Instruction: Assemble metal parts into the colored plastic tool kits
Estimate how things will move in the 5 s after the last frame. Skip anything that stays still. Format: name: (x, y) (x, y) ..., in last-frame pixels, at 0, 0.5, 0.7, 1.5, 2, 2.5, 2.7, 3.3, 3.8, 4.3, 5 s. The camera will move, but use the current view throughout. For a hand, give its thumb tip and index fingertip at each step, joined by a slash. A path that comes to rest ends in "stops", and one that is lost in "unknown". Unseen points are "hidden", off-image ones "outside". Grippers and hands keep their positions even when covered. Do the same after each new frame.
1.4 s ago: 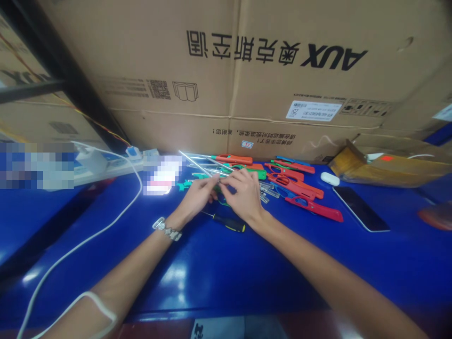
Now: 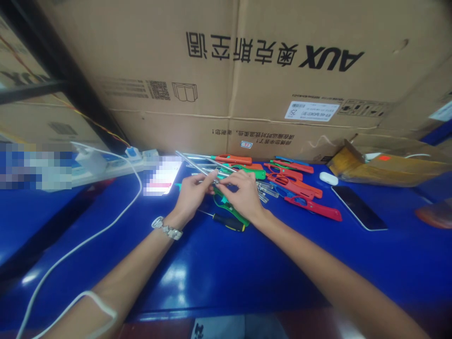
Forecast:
green plastic lighter body: (232, 208) (231, 208) (232, 210) (228, 201) (228, 207) (229, 199) (230, 200) (234, 202) (236, 203) (237, 203) (235, 197)
long metal nozzle tube: (193, 164) (193, 165) (195, 166) (201, 171) (195, 179) (206, 192) (207, 190) (193, 190) (195, 187) (195, 187) (187, 191)
left hand: (219, 173)/(215, 185) (219, 174)/(215, 187) (222, 176)/(213, 190) (222, 185)/(207, 200) (216, 183)/(207, 196) (213, 194)/(215, 194) (213, 192)/(217, 193) (216, 192)/(224, 194) (221, 192)/(226, 196) (224, 194)/(229, 197) (222, 195)/(226, 198)
right hand: (217, 184)/(218, 187) (219, 184)/(220, 187) (218, 186)/(220, 188) (216, 198)/(221, 194) (220, 193)/(221, 194) (226, 198)/(219, 193) (230, 198)/(226, 192) (230, 207)/(224, 199) (232, 207)/(224, 201) (233, 208)/(226, 200) (237, 200)/(236, 189)

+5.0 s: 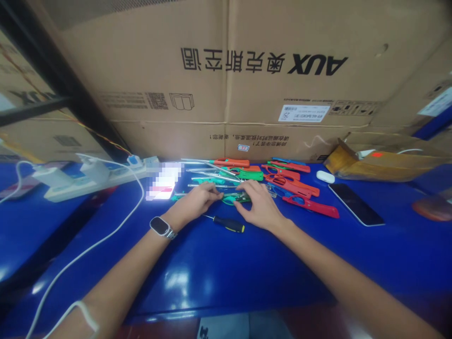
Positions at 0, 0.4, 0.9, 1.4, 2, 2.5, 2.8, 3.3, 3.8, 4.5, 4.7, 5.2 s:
right hand: (237, 202)/(235, 191) (240, 202)/(236, 193) (244, 201)/(233, 188) (246, 200)/(244, 200) (242, 203)/(243, 201) (242, 203)/(238, 205) (242, 203)/(237, 205) (242, 203)/(238, 204) (242, 202)/(238, 204) (241, 202)/(238, 204) (242, 203)/(239, 205) (243, 202)/(243, 200)

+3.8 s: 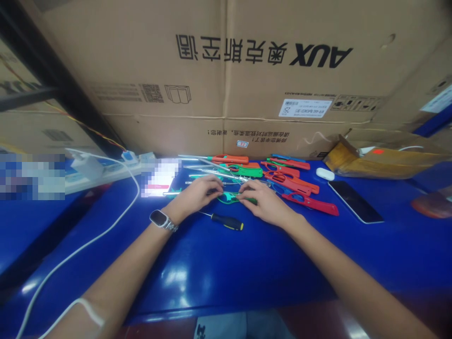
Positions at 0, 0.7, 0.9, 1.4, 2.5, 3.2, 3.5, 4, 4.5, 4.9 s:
left hand: (222, 192)/(224, 195) (222, 195)/(223, 195) (224, 193)/(225, 196) (225, 194)/(225, 196) (222, 195)/(228, 197) (219, 202)/(227, 198) (223, 203)/(227, 196) (226, 203)/(230, 196) (227, 201)/(230, 190) (211, 194)/(217, 192)
right hand: (240, 200)/(236, 202) (240, 200)/(236, 202) (240, 200)/(237, 202) (241, 199)/(241, 198) (242, 201)/(225, 197) (240, 203)/(227, 198) (239, 202)/(225, 197) (236, 203)/(230, 197) (230, 196)/(228, 190) (232, 197)/(228, 189)

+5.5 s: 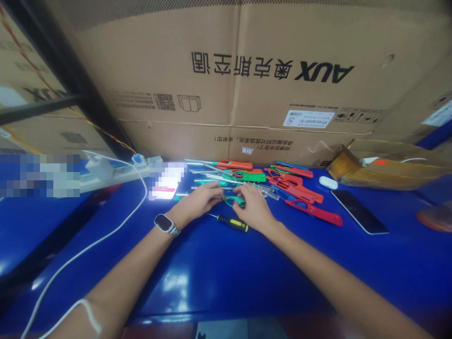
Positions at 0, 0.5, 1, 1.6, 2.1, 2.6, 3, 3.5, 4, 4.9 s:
green plastic lighter body: (236, 201) (236, 201) (246, 203) (247, 201) (238, 202) (238, 202) (239, 202) stops
green plastic cover shell: (253, 177) (253, 177) (250, 177) (252, 170) (244, 191) (240, 196) (240, 198) (240, 200) stops
left hand: (222, 198)/(224, 202) (221, 201)/(225, 193) (223, 190)/(224, 191) (225, 184)/(227, 183) (215, 197)/(223, 189) (218, 196)/(223, 197) (217, 196)/(223, 193) (219, 197)/(225, 195) (231, 197)/(231, 199) (232, 199)/(234, 198)
right hand: (236, 202)/(233, 194) (234, 200)/(234, 192) (252, 181)/(248, 176) (255, 172)/(251, 168) (243, 200)/(241, 185) (237, 205)/(235, 190) (237, 206)/(234, 193) (234, 209)/(233, 196) (236, 209)/(237, 199) (238, 205)/(245, 208)

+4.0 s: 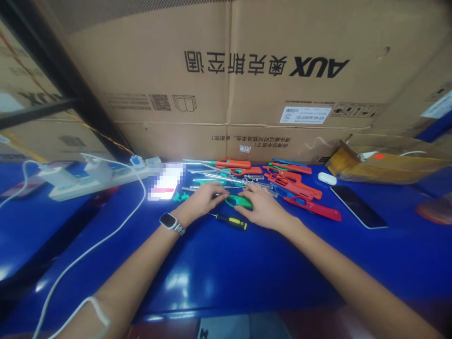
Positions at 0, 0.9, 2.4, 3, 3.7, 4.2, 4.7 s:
green plastic lighter body: (239, 203) (239, 202) (227, 187) (227, 186) (226, 182) (225, 187) (231, 192)
long metal nozzle tube: hidden hidden (191, 138) (192, 137) (206, 155) (187, 144) (189, 141)
green plastic cover shell: (240, 201) (240, 199) (230, 184) (229, 183) (229, 181) (228, 185) (233, 191)
left hand: (229, 195)/(230, 198) (230, 197)/(232, 196) (210, 148)/(218, 164) (223, 162)/(223, 165) (223, 164)/(226, 163) (217, 161)/(224, 169) (222, 163)/(223, 166)
right hand: (235, 207)/(235, 197) (236, 204)/(243, 206) (230, 200)/(237, 209) (231, 201)/(229, 191) (233, 198)/(229, 189) (231, 201)/(229, 196) (228, 202)/(235, 202)

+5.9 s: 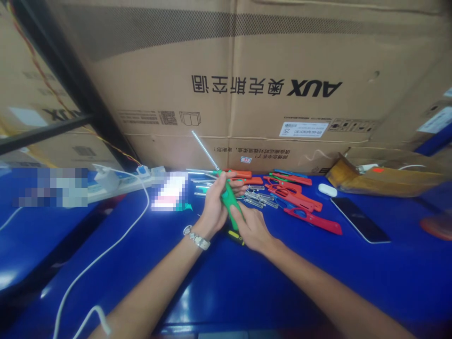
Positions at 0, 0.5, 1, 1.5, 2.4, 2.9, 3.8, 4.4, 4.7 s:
green plastic lighter body: (230, 201) (230, 198) (227, 200) (227, 201) (229, 210) (235, 218) (205, 222) (186, 225) (185, 224)
long metal nozzle tube: (206, 151) (267, 176) (264, 182) (261, 183) (218, 150) (216, 160) (216, 152) (214, 167) (218, 172)
green plastic cover shell: (232, 200) (231, 196) (228, 198) (228, 200) (231, 210) (237, 218) (206, 222) (187, 226) (187, 225)
left hand: (226, 169)/(235, 173) (245, 200)/(245, 203) (241, 203)/(241, 203) (237, 203)/(236, 207) (231, 176)/(232, 183) (232, 175)/(236, 189) (227, 179)/(217, 193) (216, 192)/(206, 204) (215, 197)/(208, 207)
right hand: (232, 206)/(229, 215) (259, 177)/(251, 176) (249, 188)/(244, 191) (245, 190)/(242, 192) (223, 207)/(225, 211) (226, 205)/(229, 213) (236, 198)/(236, 212) (227, 192)/(225, 192) (223, 194)/(224, 192)

